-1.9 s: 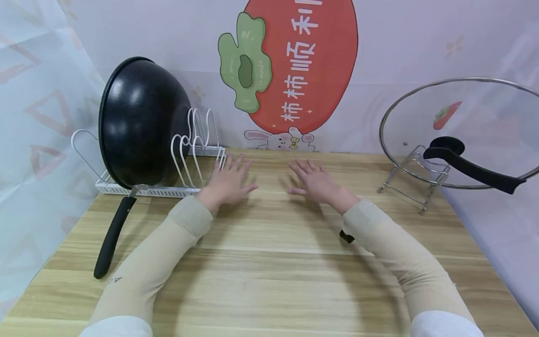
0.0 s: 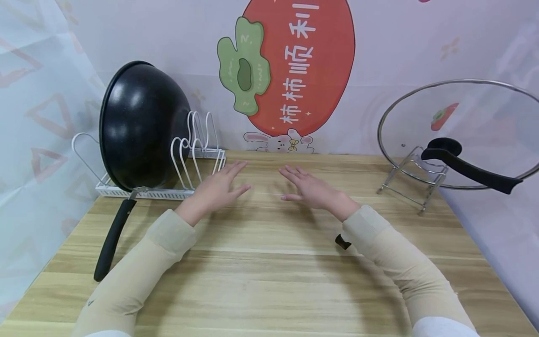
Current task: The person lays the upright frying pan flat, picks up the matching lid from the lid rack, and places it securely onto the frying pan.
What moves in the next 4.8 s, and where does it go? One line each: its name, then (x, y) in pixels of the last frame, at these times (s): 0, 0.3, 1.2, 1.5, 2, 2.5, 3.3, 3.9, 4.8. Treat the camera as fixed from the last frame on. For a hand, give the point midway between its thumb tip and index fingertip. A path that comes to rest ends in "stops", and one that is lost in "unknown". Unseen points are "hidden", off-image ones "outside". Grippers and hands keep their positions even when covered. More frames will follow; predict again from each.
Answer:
left hand: (248, 174) (245, 173) (229, 170) (222, 168) (213, 163) (196, 154) (183, 148) (188, 148) (190, 150)
right hand: (280, 184) (278, 184) (267, 184) (263, 186) (255, 185) (243, 187) (230, 189) (218, 190) (206, 185)

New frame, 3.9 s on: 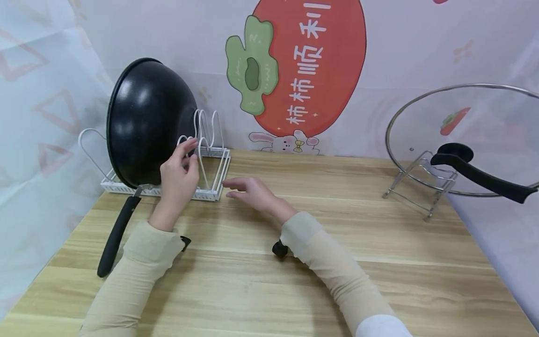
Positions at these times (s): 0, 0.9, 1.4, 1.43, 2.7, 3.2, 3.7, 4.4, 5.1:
black frying pan: (150, 127) (150, 127) (150, 127) (150, 127) (150, 127) (150, 127) (152, 128) (158, 128) (163, 128)
left hand: (194, 147) (196, 149) (198, 148) (198, 148) (199, 149) (200, 149) (200, 148) (207, 148) (214, 147)
right hand: (223, 189) (210, 184) (207, 185) (207, 184) (205, 185) (205, 185) (205, 185) (211, 184) (217, 183)

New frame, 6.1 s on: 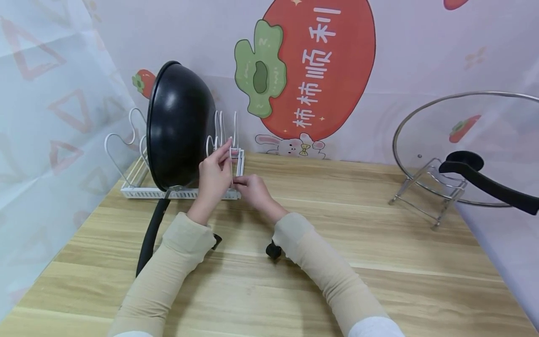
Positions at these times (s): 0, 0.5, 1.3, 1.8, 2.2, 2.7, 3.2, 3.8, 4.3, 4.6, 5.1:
black frying pan: (180, 129) (184, 130) (189, 131) (193, 131) (196, 131) (200, 131) (203, 131) (208, 130) (211, 130) (213, 130) (216, 129)
white wire pan rack: (185, 173) (188, 174) (192, 175) (194, 175) (196, 174) (199, 173) (200, 173) (203, 173) (207, 172) stops
left hand: (229, 147) (234, 147) (239, 147) (244, 147) (246, 147) (251, 146) (254, 145) (257, 144) (260, 142) (261, 141) (263, 140)
right hand: (230, 183) (234, 183) (239, 183) (242, 184) (244, 184) (249, 183) (251, 183) (254, 182) (257, 180) stops

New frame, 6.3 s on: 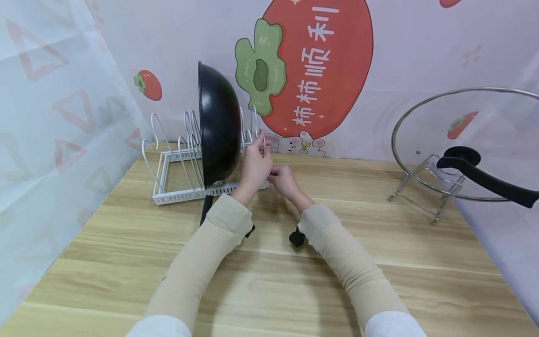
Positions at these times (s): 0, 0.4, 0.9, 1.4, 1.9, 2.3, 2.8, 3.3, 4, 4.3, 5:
left hand: (267, 137) (268, 139) (270, 142) (269, 142) (267, 150) (267, 166) (258, 186) (244, 198) (216, 200) (205, 199) (207, 201)
right hand: (263, 175) (264, 176) (263, 176) (262, 171) (265, 172) (265, 182) (260, 195) (249, 210) (231, 223) (229, 228) (216, 235)

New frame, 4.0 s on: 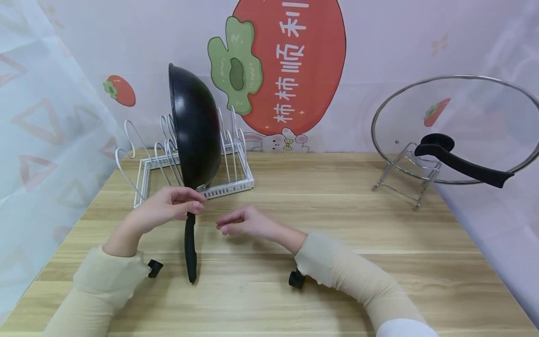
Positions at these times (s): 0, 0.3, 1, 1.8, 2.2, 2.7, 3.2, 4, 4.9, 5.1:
left hand: (200, 205) (188, 205) (192, 207) (195, 217) (195, 219) (196, 219) (200, 219) (203, 214) (210, 206) (211, 205)
right hand: (218, 228) (215, 232) (203, 241) (185, 258) (183, 256) (184, 256) (189, 253) (195, 247) (205, 234) (206, 234)

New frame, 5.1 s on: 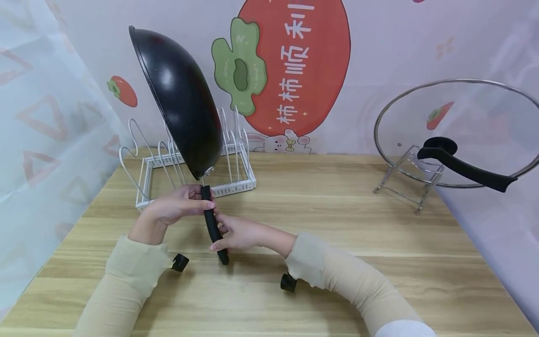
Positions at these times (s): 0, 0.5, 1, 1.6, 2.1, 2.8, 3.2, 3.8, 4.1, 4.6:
left hand: (213, 204) (214, 202) (216, 199) (217, 194) (222, 192) (231, 186) (241, 185) (254, 184) (260, 183) (267, 180)
right hand: (207, 233) (210, 234) (213, 231) (215, 229) (220, 229) (230, 227) (238, 226) (247, 226) (251, 224) (255, 220)

